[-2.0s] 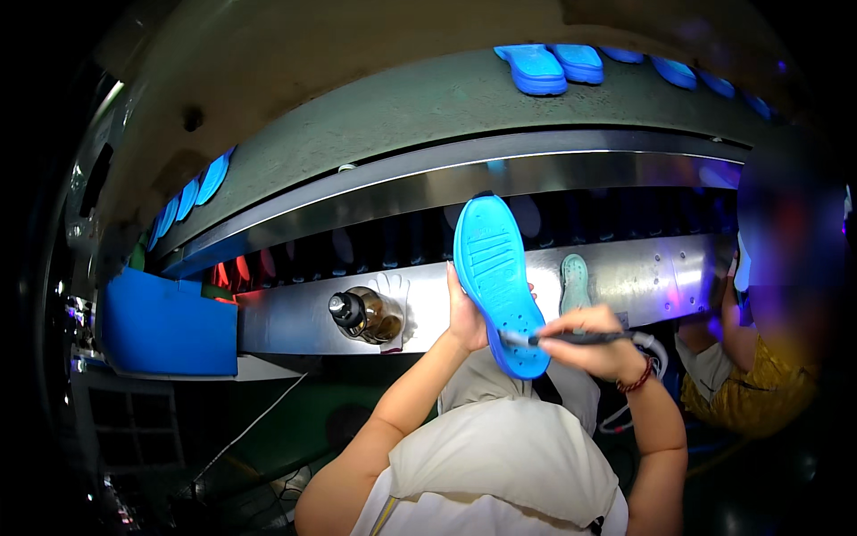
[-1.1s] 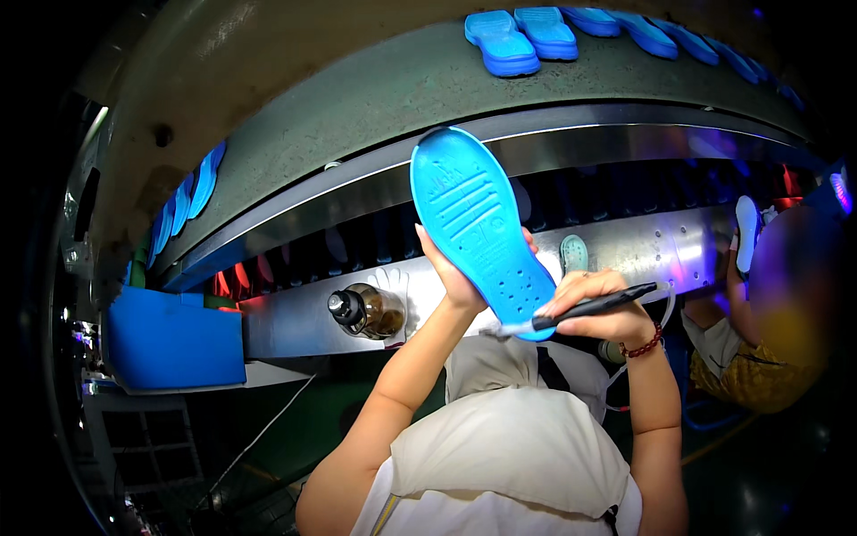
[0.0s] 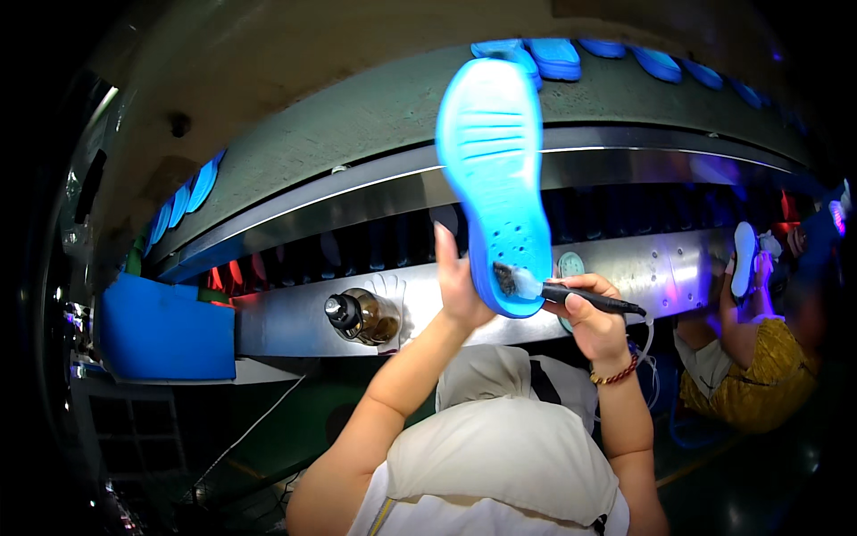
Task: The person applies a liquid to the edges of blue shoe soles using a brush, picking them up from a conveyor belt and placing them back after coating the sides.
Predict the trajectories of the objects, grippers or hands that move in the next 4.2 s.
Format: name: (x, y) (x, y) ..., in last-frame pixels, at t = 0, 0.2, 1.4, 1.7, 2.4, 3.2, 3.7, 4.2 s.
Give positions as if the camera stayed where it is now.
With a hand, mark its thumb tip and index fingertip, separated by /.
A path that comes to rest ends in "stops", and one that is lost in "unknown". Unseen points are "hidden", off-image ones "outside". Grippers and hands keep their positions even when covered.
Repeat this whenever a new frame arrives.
black-handled brush: (569, 293) (573, 336) (598, 333) (590, 345) (565, 341) (579, 346) (563, 329) (559, 327)
blue shoe sole: (495, 188) (549, 222) (518, 268) (492, 263) (486, 264) (479, 224) (512, 197) (517, 190)
left hand: (438, 218)/(513, 202) (487, 245)/(524, 238) (449, 247)/(478, 260) (412, 225)/(459, 237) (422, 228)/(496, 217) (393, 194)/(486, 173) (467, 227)/(510, 214) (468, 214)/(509, 201)
right hand: (567, 306)/(562, 290) (556, 340)/(547, 320) (580, 338)/(572, 324) (576, 354)/(571, 335) (544, 338)/(542, 322) (566, 351)/(561, 336) (553, 323)/(552, 307) (554, 328)/(551, 310)

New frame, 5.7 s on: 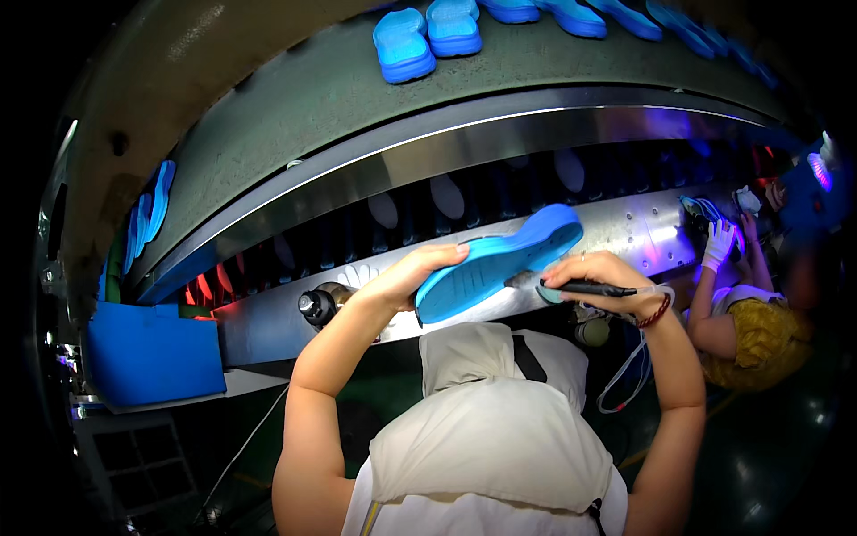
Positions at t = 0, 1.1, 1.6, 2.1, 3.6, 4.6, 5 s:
black-handled brush: (573, 285) (533, 289) (553, 253) (551, 259) (496, 251) (538, 286) (536, 314)
blue shoe sole: (498, 264) (421, 226) (163, 197) stops
blue shoe sole: (403, 46) (403, 46) (403, 46) (362, 79) (481, 268) (455, 258) (408, 230)
left hand: (471, 247)/(480, 254) (363, 254)/(407, 234) (246, 131)/(267, 116) (328, 130)/(325, 129) (421, 251)/(476, 231) (376, 237)/(470, 213) (330, 238)/(430, 190)
right hand: (567, 298)/(555, 285) (553, 270)/(524, 278) (551, 259)/(550, 241) (552, 255)/(546, 246) (481, 249)/(479, 235) (518, 302)/(511, 283) (520, 328)/(512, 313)

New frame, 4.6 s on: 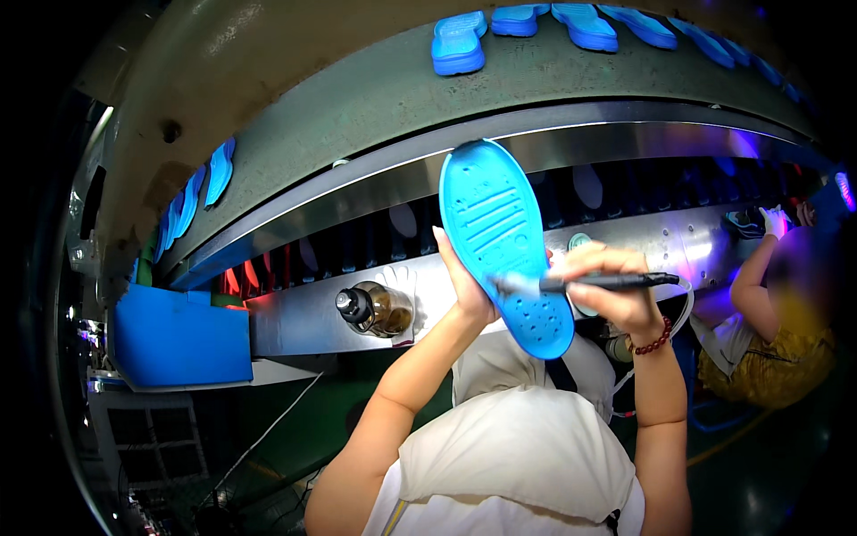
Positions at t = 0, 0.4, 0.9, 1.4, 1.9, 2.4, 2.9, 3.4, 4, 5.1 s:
black-handled brush: (583, 283) (579, 311) (586, 292) (570, 317) (594, 311) (603, 338) (555, 333) (587, 312) (591, 306) (564, 354)
blue shoe sole: (506, 248) (466, 214) (465, 201) (554, 211) (546, 279) (513, 271) (496, 259) (482, 259) (462, 221) (515, 187)
left hand: (428, 229)/(519, 212) (383, 225)/(483, 186) (383, 197)/(481, 166) (491, 228)/(532, 222) (517, 254)/(539, 271) (446, 230)/(480, 252) (438, 226)/(515, 220) (409, 227)/(495, 200) (379, 187)/(472, 157) (462, 192)/(508, 187)
right hand: (563, 297)/(557, 278) (563, 325)/(556, 309) (582, 307)/(575, 288) (561, 330)/(550, 313) (586, 323)/(572, 314) (590, 347)/(583, 330) (549, 333)/(544, 322) (559, 322)/(554, 305) (584, 326)/(577, 308) (555, 351)/(542, 337)

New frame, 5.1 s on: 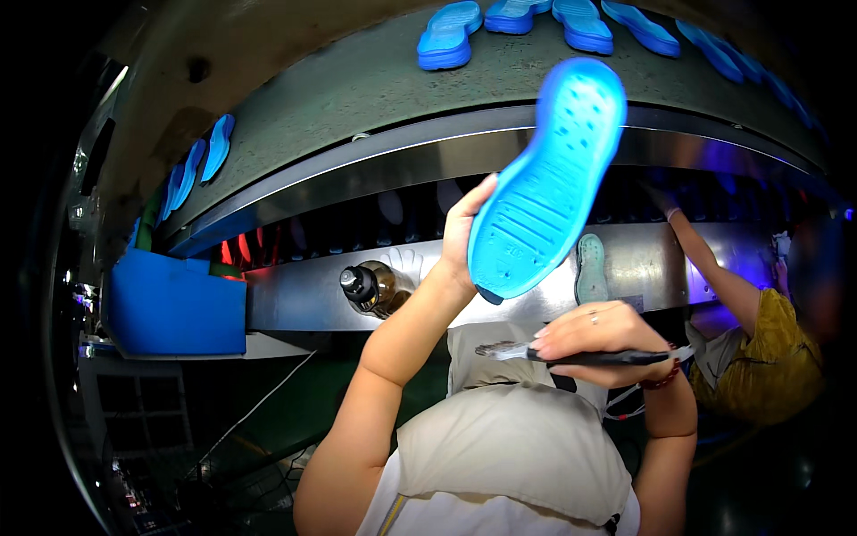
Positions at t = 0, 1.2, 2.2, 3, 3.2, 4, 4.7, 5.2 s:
black-handled brush: (578, 355) (605, 280) (589, 267) (628, 275) (631, 292) (630, 281) (648, 252) (622, 237)
blue shoe sole: (549, 184) (563, 259) (537, 243) (340, 74) stops
blue shoe sole: (449, 36) (449, 36) (449, 36) (449, 54) (476, 49) (599, 46) (509, 244) (581, 276)
left hand: (492, 182)/(538, 182) (530, 238)/(546, 249) (508, 234)/(529, 240) (443, 68)/(435, 27) (441, 50)/(456, 18) (558, 84)/(534, 72) (436, 254)/(516, 238) (521, 244)/(590, 257)
right hand: (570, 351)/(560, 336) (583, 283)/(584, 280) (573, 257)/(571, 255) (646, 274)/(632, 271) (649, 293)/(638, 287) (632, 277)/(622, 268) (652, 255)/(646, 242) (617, 235)/(611, 223)

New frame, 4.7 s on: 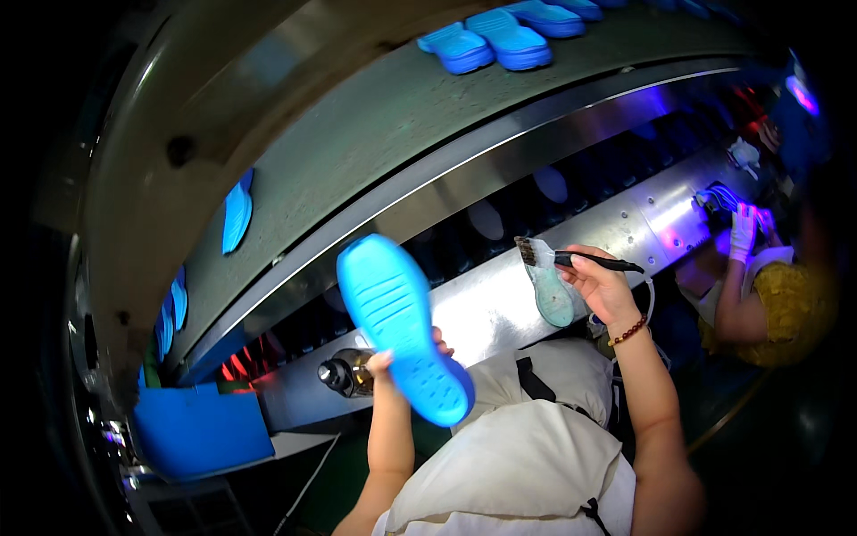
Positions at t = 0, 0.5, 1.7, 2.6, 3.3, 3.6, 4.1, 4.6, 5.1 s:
black-handled brush: (576, 259) (533, 262) (517, 352) (536, 357) (527, 309) (514, 316) (531, 334) (560, 353) (553, 350)
blue shoe sole: (402, 328) (497, 322) (442, 313) (394, 292) (418, 258) (441, 222) (502, 261) (488, 320) (468, 317)
left hand: (357, 350)/(430, 305) (441, 305)/(516, 289) (387, 302)/(469, 274) (341, 283)/(416, 241) (351, 253)/(416, 222) (396, 269)/(449, 234) (441, 275)/(479, 267) (452, 298)/(484, 301) (391, 295)/(431, 299)
right hand: (580, 260)/(571, 248) (525, 264)/(518, 252) (505, 361)/(491, 346) (522, 363)/(509, 347) (505, 326)/(494, 311) (497, 328)/(486, 312) (514, 362)/(499, 346) (544, 364)/(528, 355) (542, 366)/(530, 353)

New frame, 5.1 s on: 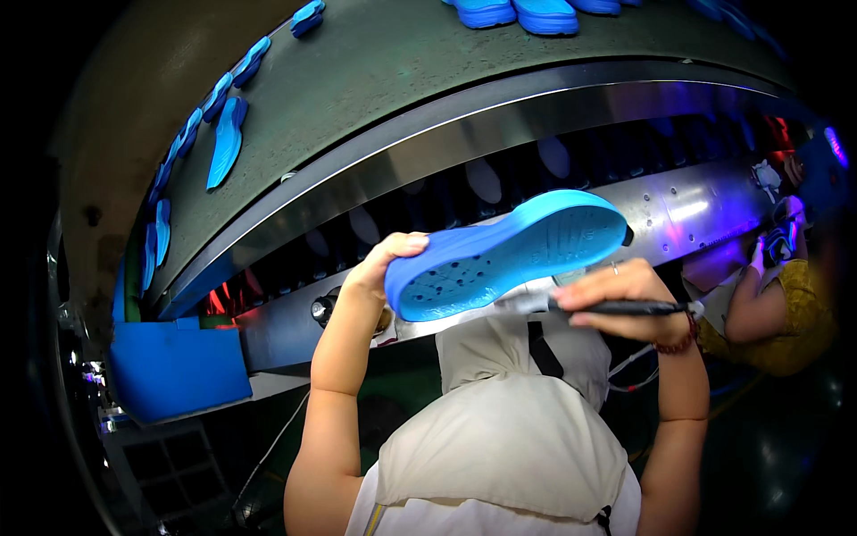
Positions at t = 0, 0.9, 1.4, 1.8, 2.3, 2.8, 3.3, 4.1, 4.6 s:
black-handled brush: (592, 306) (542, 293) (585, 281) (581, 292) (560, 282) (563, 263) (564, 287) (594, 249) (560, 244)
blue shoe sole: (506, 257) (483, 250) (454, 220) (455, 188) (495, 162) (506, 147) (549, 207) (521, 246) (519, 223)
left hand: (414, 227)/(454, 239) (401, 211)/(489, 186) (363, 191)/(451, 149) (362, 164)/(458, 127) (429, 202)/(490, 172) (440, 183)/(485, 163) (487, 188)/(522, 196) (485, 224)/(499, 235) (469, 221)/(506, 223)
right hand: (577, 322)/(569, 305) (526, 304)/(524, 289) (563, 309)/(556, 289) (568, 311)/(559, 291) (554, 290)/(545, 274) (552, 286)/(543, 269) (555, 309)/(543, 294) (585, 279)/(569, 261) (548, 239)/(545, 237)

